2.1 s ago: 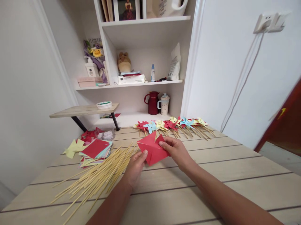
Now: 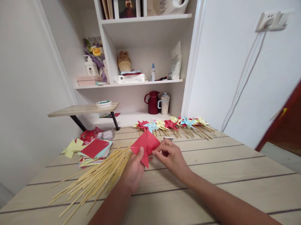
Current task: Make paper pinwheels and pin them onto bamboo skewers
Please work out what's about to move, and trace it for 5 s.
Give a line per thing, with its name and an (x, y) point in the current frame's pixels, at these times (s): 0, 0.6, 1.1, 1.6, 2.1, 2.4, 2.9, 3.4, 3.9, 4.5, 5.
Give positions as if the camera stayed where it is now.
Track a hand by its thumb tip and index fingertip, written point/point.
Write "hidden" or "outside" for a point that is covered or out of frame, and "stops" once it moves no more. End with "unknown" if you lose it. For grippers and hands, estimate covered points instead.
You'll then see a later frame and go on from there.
red paper pinwheel: (146, 146) (145, 146) (154, 152) (157, 144) (156, 146) (155, 148) (155, 147) (156, 148) (154, 149) stops
left hand: (145, 146)/(150, 144) (146, 150)/(147, 147) (152, 152)/(150, 144) (143, 145)/(151, 145) (150, 149)/(158, 151) (152, 151)/(158, 150) (151, 150)/(158, 153) (152, 151)/(159, 155) (157, 154)/(159, 160) (157, 156)/(151, 165) (157, 155)/(147, 166)
right hand: (153, 151)/(154, 156) (156, 148)/(155, 137) (156, 148)/(158, 151) (162, 140)/(159, 142) (160, 142)/(159, 144) (159, 143)/(159, 146) (159, 143)/(158, 145) (160, 143)/(158, 144) (158, 145)/(157, 146) (157, 148)/(159, 147) (155, 154)/(153, 150)

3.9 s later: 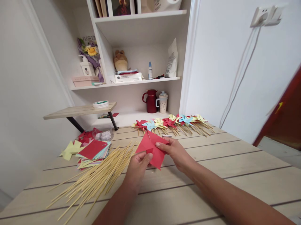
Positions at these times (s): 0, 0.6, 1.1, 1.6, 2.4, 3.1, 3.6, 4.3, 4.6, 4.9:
red paper pinwheel: (152, 148) (152, 151) (152, 150) (152, 146) (151, 146) (152, 147) (150, 150) (145, 150) (132, 145) (137, 148)
left hand: (155, 152)/(157, 158) (155, 155)/(150, 164) (155, 154)/(145, 166) (153, 152)/(154, 155) (148, 151)/(149, 160) (150, 150)/(148, 150) (148, 151)/(148, 153) (145, 150)/(146, 150) (131, 145)/(132, 144) (137, 147)/(137, 147)
right hand: (156, 143)/(155, 145) (155, 147)/(156, 146) (152, 153)/(151, 149) (154, 148)/(153, 150) (155, 143)/(153, 149) (154, 146)/(152, 149) (152, 149)/(151, 153) (153, 147)/(150, 148) (154, 152)/(150, 140) (149, 159)/(140, 156)

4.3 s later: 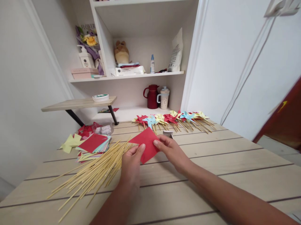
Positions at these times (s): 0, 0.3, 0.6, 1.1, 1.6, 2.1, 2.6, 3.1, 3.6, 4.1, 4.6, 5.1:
red paper pinwheel: (146, 144) (132, 139) (138, 142) (143, 143) (144, 141) (145, 141) (145, 140) (150, 145) (155, 148) (157, 139) (153, 144) (151, 146)
left hand: (147, 144)/(147, 145) (131, 140)/(132, 138) (138, 141)/(138, 141) (145, 144)/(145, 145) (146, 143)/(146, 145) (147, 144)/(147, 146) (145, 144)/(146, 143) (148, 146)/(150, 148) (152, 149)/(153, 151) (148, 142)/(143, 136) (152, 146)/(150, 147) (151, 146)/(150, 147)
right hand: (155, 141)/(151, 143) (155, 147)/(151, 134) (150, 154)/(141, 150) (148, 154)/(148, 155) (151, 147)/(152, 151) (150, 148)/(153, 153) (149, 150)/(152, 150) (156, 143)/(154, 134) (155, 148)/(153, 149) (157, 139)/(156, 139) (153, 145)/(152, 144) (151, 145)/(150, 145)

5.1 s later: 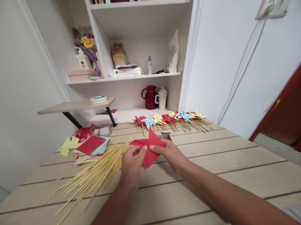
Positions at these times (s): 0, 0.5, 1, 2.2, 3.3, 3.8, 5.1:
red paper pinwheel: (149, 147) (137, 144) (138, 144) (146, 145) (151, 151) (155, 140) (146, 143)
left hand: (149, 147)/(148, 148) (136, 143)/(135, 147) (137, 143)/(137, 148) (147, 146)/(145, 150) (147, 150)/(151, 152) (138, 139)/(138, 136) (147, 145)/(146, 146)
right hand: (149, 146)/(148, 146) (153, 148)/(148, 139) (147, 155)/(144, 157) (150, 147)/(152, 151) (154, 148)/(152, 151) (154, 141)/(152, 141) (152, 143)/(152, 143)

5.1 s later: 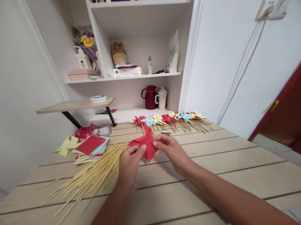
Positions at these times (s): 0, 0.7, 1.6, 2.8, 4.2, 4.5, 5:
red paper pinwheel: (146, 143) (138, 141) (146, 142) (148, 143) (153, 148) (153, 150) (142, 142)
left hand: (147, 145)/(146, 146) (139, 142)/(139, 144) (148, 146)/(147, 147) (147, 146)/(148, 145) (150, 150)/(150, 147) (148, 150)/(153, 151) (142, 144)/(142, 142)
right hand: (152, 143)/(153, 143) (153, 151)/(145, 143) (150, 147)/(154, 150) (151, 145)/(155, 126) (153, 149)/(153, 150) (152, 150)/(153, 153) (154, 141)/(155, 126)

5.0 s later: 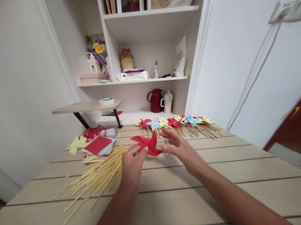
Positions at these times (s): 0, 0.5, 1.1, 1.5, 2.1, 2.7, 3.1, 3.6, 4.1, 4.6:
red paper pinwheel: (149, 145) (153, 146) (157, 147) (156, 147) (154, 149) (147, 147) (155, 145) (149, 145) (151, 145) (152, 147)
small metal pin: hidden hidden hidden hidden hidden (167, 155) (167, 155) (167, 155) (172, 163) (170, 161)
left hand: (148, 146)/(148, 144) (153, 150)/(154, 148) (157, 152)/(155, 151) (156, 151)/(153, 151) (153, 151)/(151, 154) (147, 146)/(144, 147) (155, 144)/(152, 145) (150, 144)/(147, 147) (152, 145)/(149, 147) (154, 146)/(151, 146)
right hand: (161, 145)/(162, 129) (157, 151)/(158, 153) (158, 148)/(157, 150) (158, 148)/(157, 150) (158, 149)/(158, 152) (171, 135)/(171, 139) (174, 151)/(171, 153) (169, 153)/(166, 153) (175, 164)/(174, 165) (173, 163)/(173, 163)

